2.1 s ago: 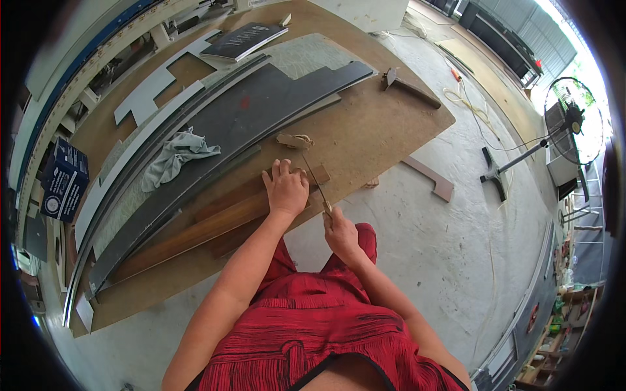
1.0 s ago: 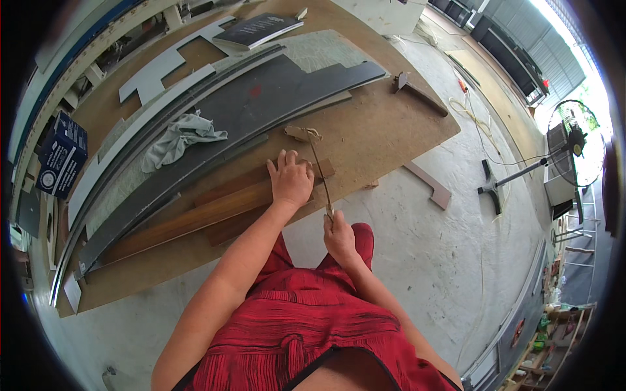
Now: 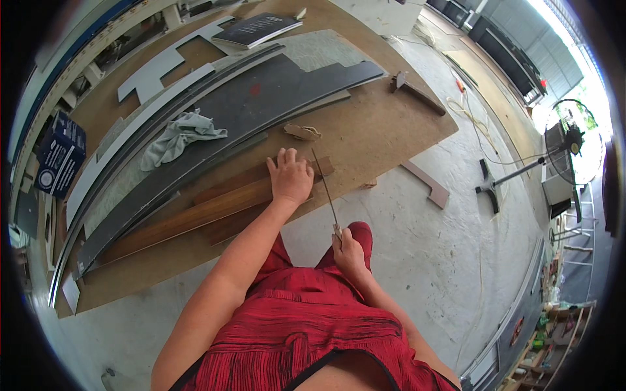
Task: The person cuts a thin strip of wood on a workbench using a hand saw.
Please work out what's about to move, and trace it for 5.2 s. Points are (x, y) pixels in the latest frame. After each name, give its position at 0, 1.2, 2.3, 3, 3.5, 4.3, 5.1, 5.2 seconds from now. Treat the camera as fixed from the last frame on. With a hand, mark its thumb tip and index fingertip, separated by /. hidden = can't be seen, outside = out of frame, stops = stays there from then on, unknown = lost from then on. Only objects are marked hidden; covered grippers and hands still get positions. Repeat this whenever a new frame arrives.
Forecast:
hand saw with narrow blade: (329, 196) (342, 184) (343, 180) (339, 166) (332, 197) (323, 179) (334, 215) (328, 199)
left hand: (308, 166)/(301, 163) (318, 164)/(311, 164) (318, 163)/(309, 162) (321, 166)/(314, 165) (309, 168)/(303, 164) stops
right hand: (333, 236)/(340, 238) (346, 223)/(351, 224) (348, 223)/(350, 219) (345, 208)/(345, 208) (337, 237)/(343, 237) (327, 208)/(335, 210) (341, 251)/(347, 253) (335, 234)/(341, 236)

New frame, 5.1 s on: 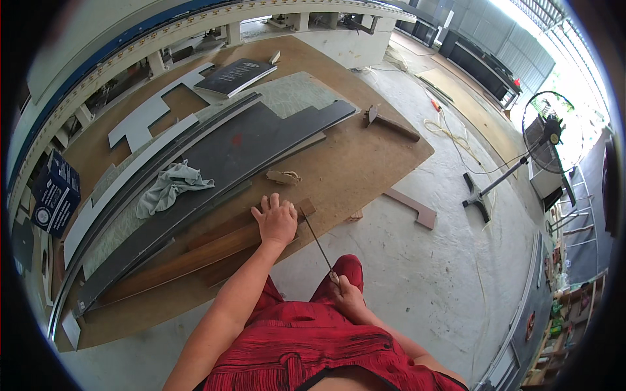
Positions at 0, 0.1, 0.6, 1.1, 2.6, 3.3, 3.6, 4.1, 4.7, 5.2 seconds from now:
hand saw with narrow blade: (321, 249) (313, 235) (330, 241) (331, 235) (314, 206) (326, 235) (318, 232) (323, 249) (327, 252) (312, 214)
right hand: (331, 283)/(338, 284) (323, 267)/(329, 268) (337, 276)/(337, 272) (329, 251)/(331, 252) (324, 243)/(326, 243) (332, 266)/(335, 264) (326, 267)/(329, 264) (335, 288)/(339, 287) (336, 286)/(339, 285) (320, 244)/(320, 244)

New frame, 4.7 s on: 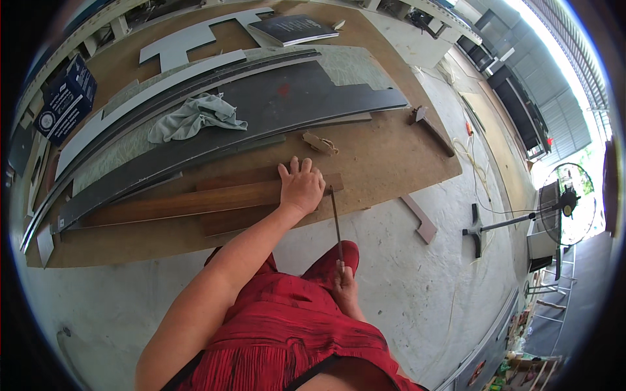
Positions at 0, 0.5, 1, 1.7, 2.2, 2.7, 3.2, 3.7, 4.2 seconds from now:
hand saw with narrow blade: (337, 231) (335, 189) (337, 182) (338, 180) (335, 181) (334, 180) (334, 187) (335, 182) (343, 175)
right hand: (335, 268)/(339, 268) (334, 221)/(334, 221) (335, 217)/(337, 215) (334, 218)/(337, 218) (332, 219)/(336, 220) (331, 219)/(336, 220) (332, 223)/(336, 226) (331, 222)/(334, 224) (340, 216)/(341, 218)

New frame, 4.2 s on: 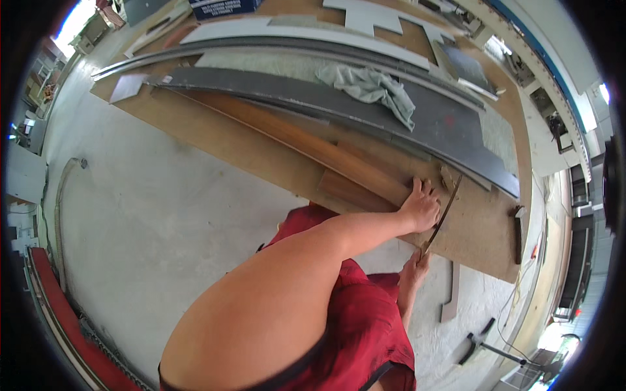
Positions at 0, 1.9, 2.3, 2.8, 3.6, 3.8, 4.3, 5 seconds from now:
hand saw with narrow blade: (442, 220) (434, 222) (424, 242) (438, 217) (435, 220) (420, 246) (434, 220) (431, 226)
right hand: (417, 250)/(416, 253) (409, 255)/(406, 260) (399, 270)/(398, 274) (416, 247)/(412, 253) (411, 253)/(409, 257) (397, 272)/(396, 274) (410, 251)/(407, 256) (410, 256)/(407, 260)

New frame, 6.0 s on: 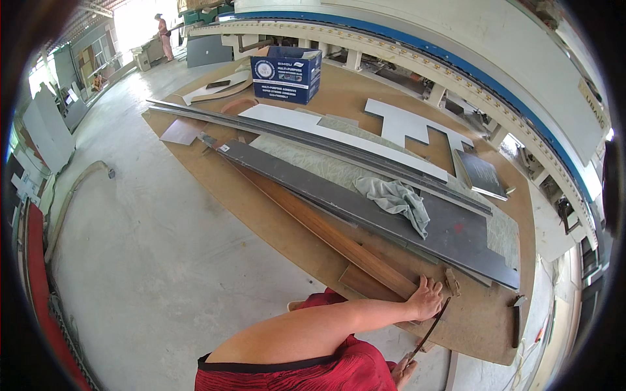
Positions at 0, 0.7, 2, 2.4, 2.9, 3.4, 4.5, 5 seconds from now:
hand saw with narrow blade: (429, 332) (433, 326) (485, 306) (477, 296) (482, 305) stops
crumpled gray-green rag: (397, 198) (397, 198) (397, 198) (397, 198) (397, 198) (397, 198) (380, 173) (409, 217)
left hand: (439, 303)/(433, 296) (439, 303)/(433, 297) (333, 273)/(340, 241) (335, 272)/(341, 241) (334, 272)/(339, 242) (330, 245)/(336, 217) (378, 167)/(381, 164) (400, 204)/(411, 203)
right hand: (407, 355)/(404, 355) (408, 353)/(409, 352) (460, 319)/(458, 322) (455, 312)/(455, 314) stops

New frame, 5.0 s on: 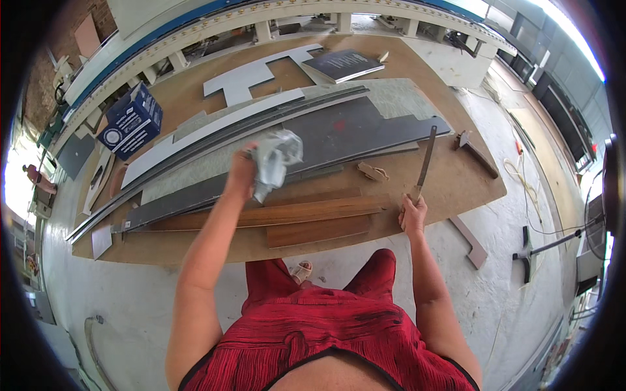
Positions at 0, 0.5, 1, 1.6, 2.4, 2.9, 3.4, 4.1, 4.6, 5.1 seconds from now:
crumpled gray-green rag: (275, 159) (354, 186) (355, 180) (352, 178) stops
left hand: (262, 155)/(269, 147) (348, 180)/(349, 172) (358, 190)/(355, 177) (361, 192)/(358, 171) (231, 197)/(211, 179) (228, 191)/(211, 172) (227, 187)/(212, 168) (243, 187)/(224, 159) (254, 184)/(238, 157) (253, 180)/(240, 152)

